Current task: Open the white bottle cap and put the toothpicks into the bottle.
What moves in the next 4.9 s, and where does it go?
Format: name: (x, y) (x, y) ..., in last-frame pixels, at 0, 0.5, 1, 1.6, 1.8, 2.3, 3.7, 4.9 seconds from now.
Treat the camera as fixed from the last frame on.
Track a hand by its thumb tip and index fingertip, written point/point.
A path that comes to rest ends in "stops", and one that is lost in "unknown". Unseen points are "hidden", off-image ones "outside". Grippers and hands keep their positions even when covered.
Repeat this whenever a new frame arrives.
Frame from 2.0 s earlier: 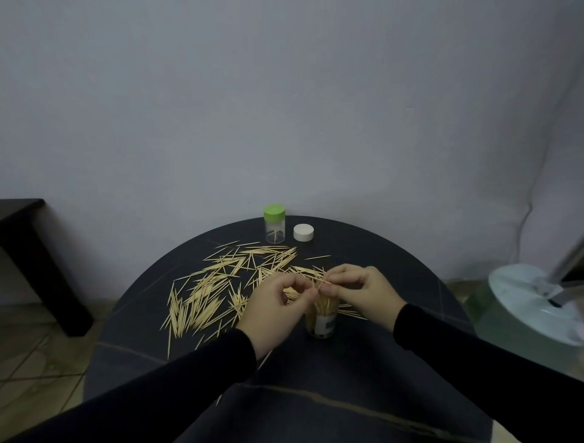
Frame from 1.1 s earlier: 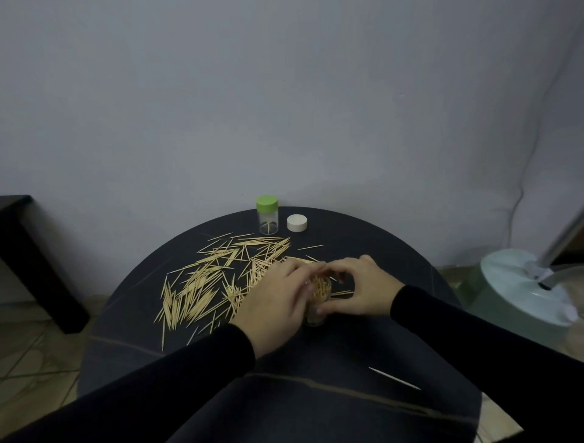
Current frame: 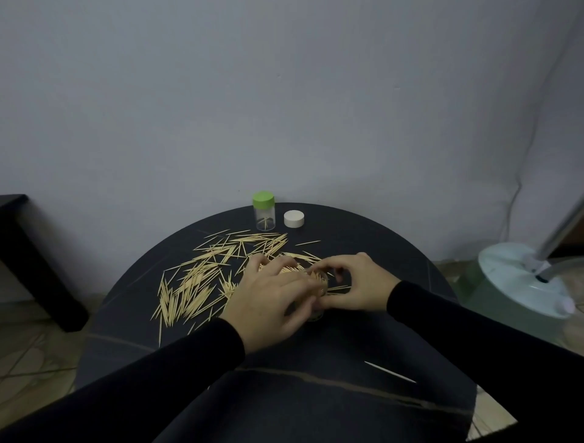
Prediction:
open clear toothpick bottle with label: (315, 296) (314, 297) (313, 288) (312, 292) (312, 293) (312, 293) (307, 312) (307, 312)
small bunch of toothpicks: hidden hidden hidden hidden hidden hidden (276, 286) (289, 276)
left hand: (312, 298)/(319, 282) (318, 294)/(319, 280) (361, 351)/(363, 345) (375, 367)/(374, 363) (372, 359)/(366, 364) (291, 264)/(275, 278) (269, 296)/(255, 290) (270, 265)/(259, 280)
right hand: (311, 299)/(303, 271) (312, 298)/(304, 270) (315, 294)/(309, 265) (311, 295)/(308, 266) (309, 295)/(307, 266) (308, 296)/(306, 267) (276, 283)/(282, 269) (312, 264)/(311, 262)

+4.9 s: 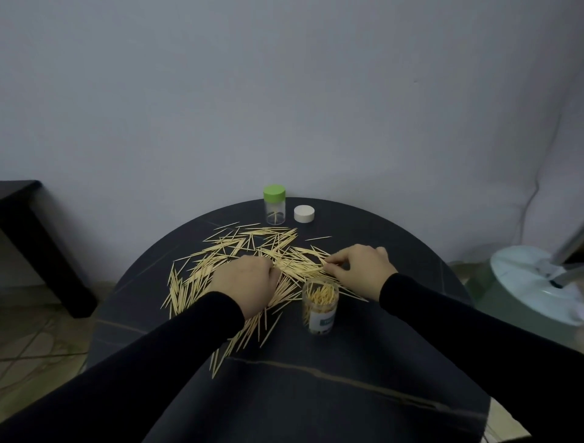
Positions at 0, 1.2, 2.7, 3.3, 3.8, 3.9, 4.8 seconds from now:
small bunch of toothpicks: (299, 270) (306, 243) (320, 277) (318, 284) (321, 288) (321, 289) hidden
left hand: (281, 258)/(269, 274) (292, 238)/(296, 241) (317, 274)/(323, 271) (315, 276)/(317, 272) (320, 278)/(330, 266) (317, 272)/(326, 258) (300, 282)/(332, 280)
right hand: (323, 259)/(322, 258) (322, 236)/(318, 239) (319, 272)/(316, 268) (320, 285)/(315, 267) (322, 308)/(311, 278) stops

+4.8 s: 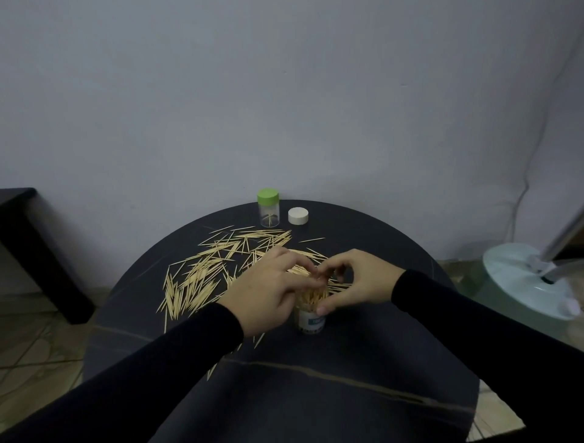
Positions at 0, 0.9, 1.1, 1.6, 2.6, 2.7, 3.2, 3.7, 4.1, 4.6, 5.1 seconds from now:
small bunch of toothpicks: hidden hidden hidden (295, 277) (293, 269) (293, 267) (303, 247) (311, 283) (312, 288) stops
left hand: (292, 284)/(324, 281) (284, 302)/(280, 275) (282, 285)/(279, 267) (281, 279)/(272, 280) (267, 267)/(265, 268) (266, 265)/(263, 266) (294, 243)/(296, 250) (308, 280)/(307, 277) (305, 276)/(313, 259) (307, 271)/(315, 256) (302, 267)/(305, 244)
right hand: (315, 307)/(305, 280) (330, 281)/(330, 277) (320, 277)/(320, 273) (308, 272)/(311, 269) (318, 260)/(318, 260) (319, 257)/(318, 257) (310, 256)/(310, 251) (308, 288)/(309, 282) (316, 301)/(311, 279) (316, 310)/(308, 281) (316, 309)/(307, 281)

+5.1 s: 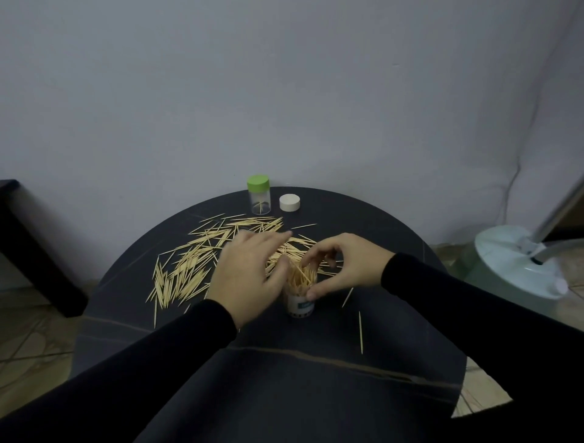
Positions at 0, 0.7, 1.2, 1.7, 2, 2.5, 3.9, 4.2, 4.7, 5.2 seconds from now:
single wooden toothpick: (348, 297) (348, 297) (348, 297) (348, 297) (348, 297) (337, 290) hidden hidden hidden hidden
single wooden toothpick: (360, 332) (360, 332) (363, 337) (371, 317) (364, 313) hidden hidden hidden hidden hidden
left hand: (290, 252)/(294, 229) (313, 286)/(318, 276) (280, 245)/(283, 247) (284, 284)/(282, 275) (290, 283)/(281, 276) (276, 272)/(277, 250) (286, 272)/(298, 252) (284, 271)/(298, 250) (286, 266)/(292, 259) (287, 264)/(290, 258)
right hand: (306, 294)/(297, 266) (305, 288)/(301, 264) (348, 324)/(342, 313) (348, 308)/(347, 293) (363, 310)/(357, 296) (338, 279)/(339, 273) (332, 269)/(330, 267) (327, 269)/(320, 257) (335, 274)/(334, 263) (323, 266)/(326, 263)

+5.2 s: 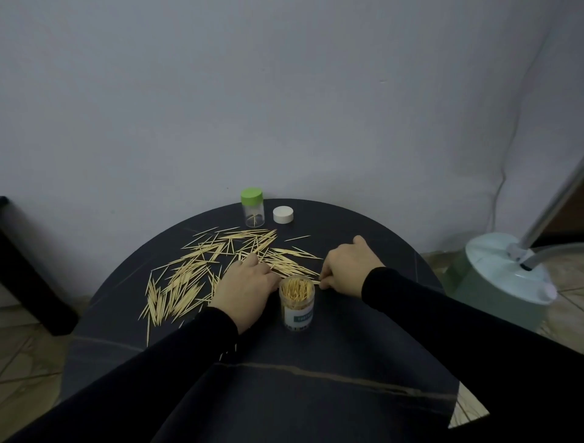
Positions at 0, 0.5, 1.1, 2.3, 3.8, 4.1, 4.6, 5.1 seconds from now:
small bunch of toothpicks: (301, 279) (297, 278) (291, 270) (293, 266) (300, 283) (299, 289) stops
left hand: (281, 278)/(284, 270) (280, 273)/(279, 270) (269, 265)/(268, 262) (287, 260)/(297, 255) (296, 274)/(303, 260) (307, 300)/(311, 286) (296, 288)/(302, 283) (298, 299)/(304, 280)
right hand: (318, 279)/(321, 275) (318, 276)/(320, 270) (313, 267)/(312, 267) (296, 269)/(291, 266) (299, 307)/(290, 279) stops

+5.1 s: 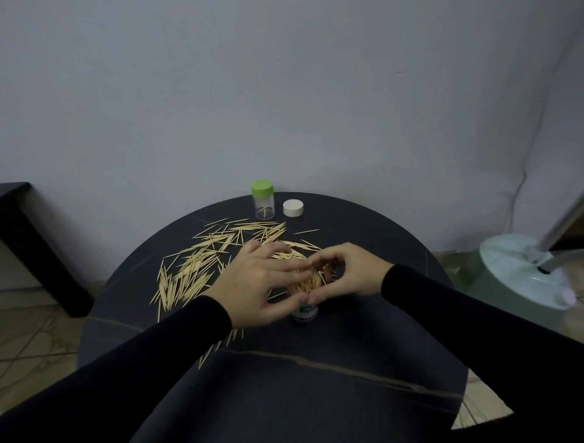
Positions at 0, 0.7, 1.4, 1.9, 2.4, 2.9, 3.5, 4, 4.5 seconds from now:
open clear toothpick bottle with label: (304, 297) (298, 295) (288, 294) (285, 292) (284, 292) (285, 293) (286, 289) stops
pinch of toothpicks: hidden (269, 277) (270, 254) (284, 247) (287, 259) (285, 273) hidden hidden hidden
pinch of toothpicks: hidden hidden hidden hidden hidden hidden (263, 277) (265, 268) (265, 239)
left hand: (305, 290)/(312, 272) (274, 276)/(268, 263) (270, 251)/(267, 248) (285, 238)/(288, 234) (291, 243)/(293, 241) (291, 258)/(289, 251) (271, 277)/(260, 263) (266, 263)/(263, 266) (269, 244)/(265, 250)
right hand: (305, 298)/(295, 272) (296, 294)/(293, 267) (284, 300)/(281, 267) (281, 297)/(277, 264) (281, 297)/(277, 263) (282, 297)/(276, 266) (282, 294)/(279, 263) stops

